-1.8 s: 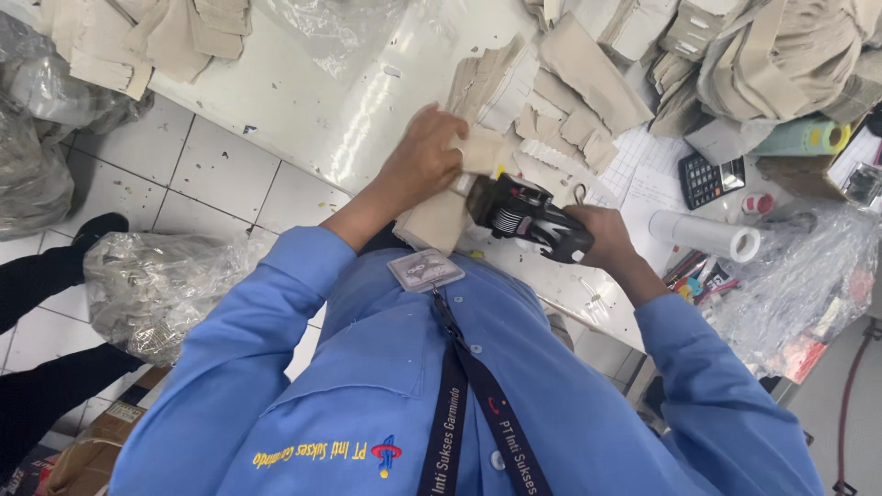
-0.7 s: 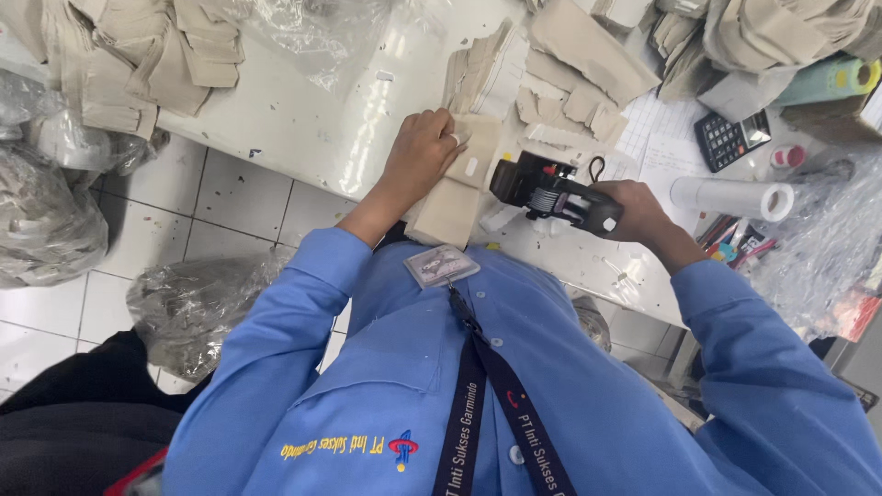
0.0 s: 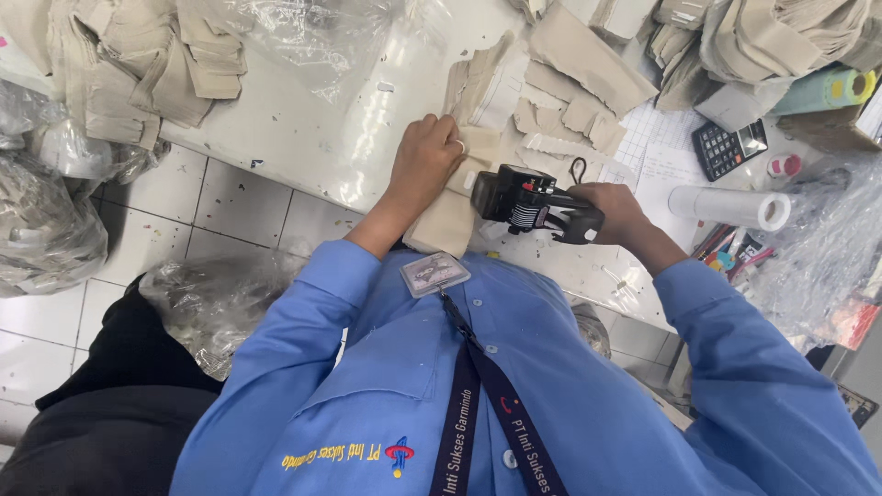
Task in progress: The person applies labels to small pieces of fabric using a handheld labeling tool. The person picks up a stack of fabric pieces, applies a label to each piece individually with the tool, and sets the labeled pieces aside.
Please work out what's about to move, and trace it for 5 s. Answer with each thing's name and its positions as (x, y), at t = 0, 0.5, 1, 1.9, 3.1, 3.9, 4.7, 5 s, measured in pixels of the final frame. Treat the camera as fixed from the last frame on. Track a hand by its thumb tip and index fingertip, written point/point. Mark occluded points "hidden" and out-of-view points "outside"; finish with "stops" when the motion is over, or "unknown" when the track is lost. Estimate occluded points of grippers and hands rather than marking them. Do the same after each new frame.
black handheld label gun: (535, 204) (537, 205) (546, 200) (548, 195) (568, 196) (598, 158) (603, 150) (603, 150)
beige fabric stack with paper tag: (462, 158) (462, 161) (463, 159) (465, 162) (468, 162) (473, 164) (496, 139) (530, 62)
left hand: (464, 157)/(453, 162) (462, 162)/(453, 162) (461, 157)/(451, 159) (474, 182)/(465, 173) (459, 154)/(454, 159) (469, 215)/(456, 203) (518, 169)/(476, 145) (536, 119)/(509, 88)
right hand: (578, 238)/(568, 210) (582, 241)/(570, 210) (596, 242)/(578, 206) (586, 234)/(581, 209) (593, 244)/(602, 230) (596, 208)/(620, 201) (500, 135)/(470, 141) (543, 69)/(522, 83)

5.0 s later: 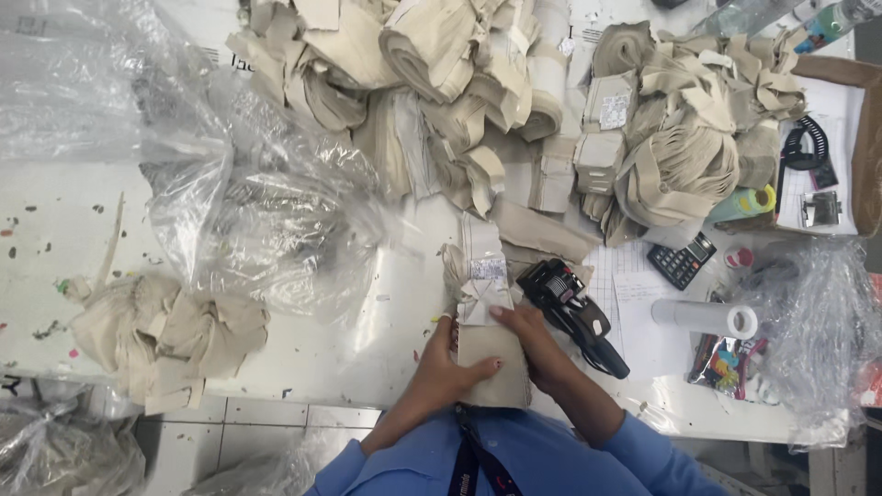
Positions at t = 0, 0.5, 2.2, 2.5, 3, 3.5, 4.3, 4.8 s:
beige fabric stack with paper tag: (485, 314) (517, 117) hidden hidden hidden hidden hidden hidden
tied bundle of beige fabric strips: hidden hidden (294, 219) (294, 219) (345, 241) (371, 232) (420, 347) (414, 333)
large clear plastic bag: (255, 214) (255, 214) hidden (62, 187) (210, 212) (228, 239) stops
left hand: (502, 368)/(475, 336) (425, 244)/(416, 203) (1, 276)/(17, 267) (162, 242)/(112, 249) (347, 253)/(356, 234) (368, 200)/(363, 206) (405, 343)/(413, 335) (414, 352)/(420, 318)
right hand: (495, 317)/(484, 320) (570, 142)/(564, 164) (586, 378)/(634, 367) (553, 374)/(600, 367) (448, 348)/(475, 329) (385, 279)/(416, 246) (414, 377)/(424, 330) (454, 355)/(432, 336)

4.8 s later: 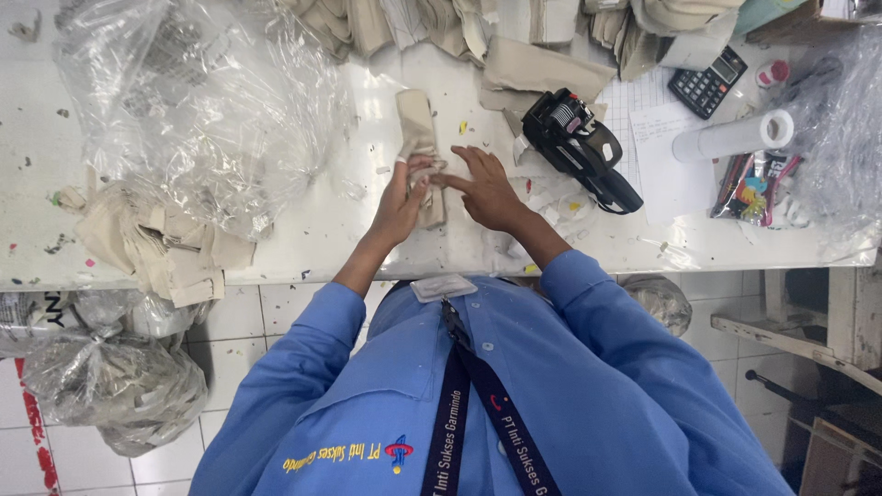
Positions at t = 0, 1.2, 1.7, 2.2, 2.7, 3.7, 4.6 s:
black handheld label gun: (579, 149) (509, 194) (489, 176) (489, 183) (494, 194) (546, 186) (534, 133)
tied bundle of beige fabric strips: (419, 154) (427, 113) (427, 113) (427, 113) (427, 113) (421, 133) (424, 129)
left hand: (423, 185)/(425, 155) (520, 203)/(496, 129) (497, 188)/(465, 146) (490, 192)/(456, 135) (504, 202)/(477, 157) (460, 189)/(464, 158) (456, 162)/(414, 142)
right hand: (467, 204)/(442, 185) (582, 200)/(567, 199) (555, 162)/(536, 168) (556, 168)/(543, 183) (563, 182)/(560, 200) (561, 245)/(550, 215) (538, 171)/(561, 169)

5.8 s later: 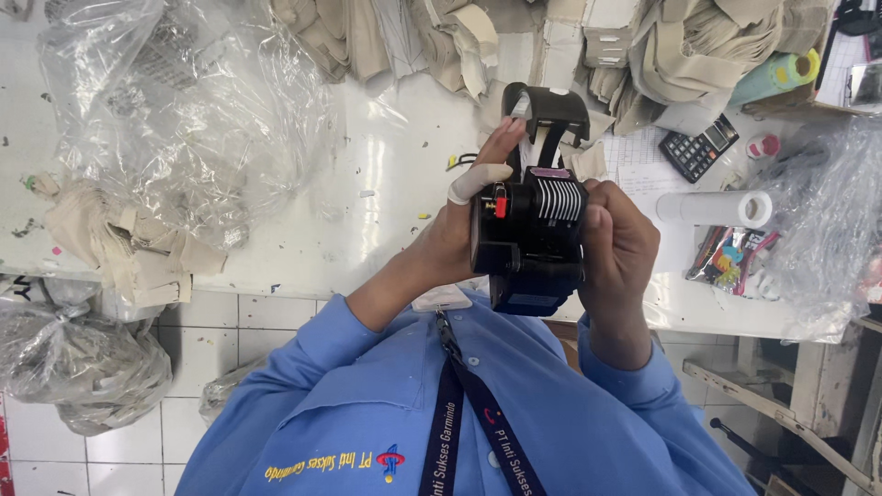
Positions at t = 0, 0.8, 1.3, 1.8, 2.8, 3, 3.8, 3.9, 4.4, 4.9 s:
black handheld label gun: (535, 207) (547, 191) (550, 181) (549, 183) (553, 182) (553, 191) (508, 233) (499, 231) (539, 229) (556, 240)
small bundle of beige fabric strips: hidden hidden (119, 4) (119, 4) (267, 75) (393, 215) (380, 221) (380, 221) (432, 178) hidden
large clear plastic bag: (186, 110) (186, 110) (179, 141) (172, 175) stops
left hand: (548, 248)/(515, 180) (242, 136)/(159, 99) unknown
right hand: (602, 217)/(572, 239) (547, 228)/(585, 218) (539, 217)/(579, 218) (538, 217)/(581, 217) (541, 219)/(586, 215) (542, 232)/(583, 223) (515, 281)/(532, 274) (518, 275)/(528, 262) (546, 274)/(565, 264) (583, 305)/(573, 262)

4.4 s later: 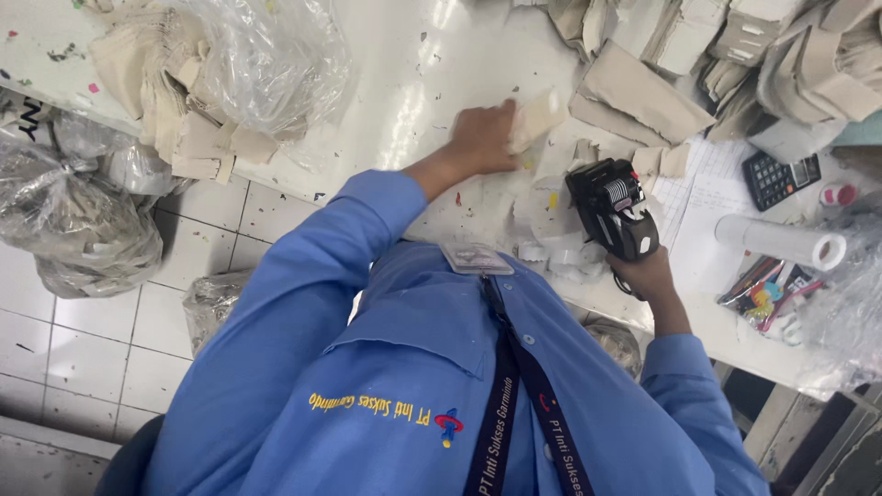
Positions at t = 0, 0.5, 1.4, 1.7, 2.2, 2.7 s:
black handheld label gun: (612, 209) (644, 222) (642, 231) (581, 194) (697, 182) (692, 185)
fanned bundle of beige fabric pieces: (172, 94) (172, 94) (172, 94) (172, 94) (220, 97) (286, 115)
left hand: (512, 163)/(512, 120) (556, 211)/(618, 105) (627, 283)/(646, 170) (478, 209)/(480, 146) (218, 101)/(183, 49) (292, 98)/(255, 53)
right hand: (608, 256)/(626, 252) (657, 293)/(654, 249) (726, 281)/(754, 185) (595, 249)/(619, 194) (670, 216)/(722, 218) (707, 208)/(766, 222)

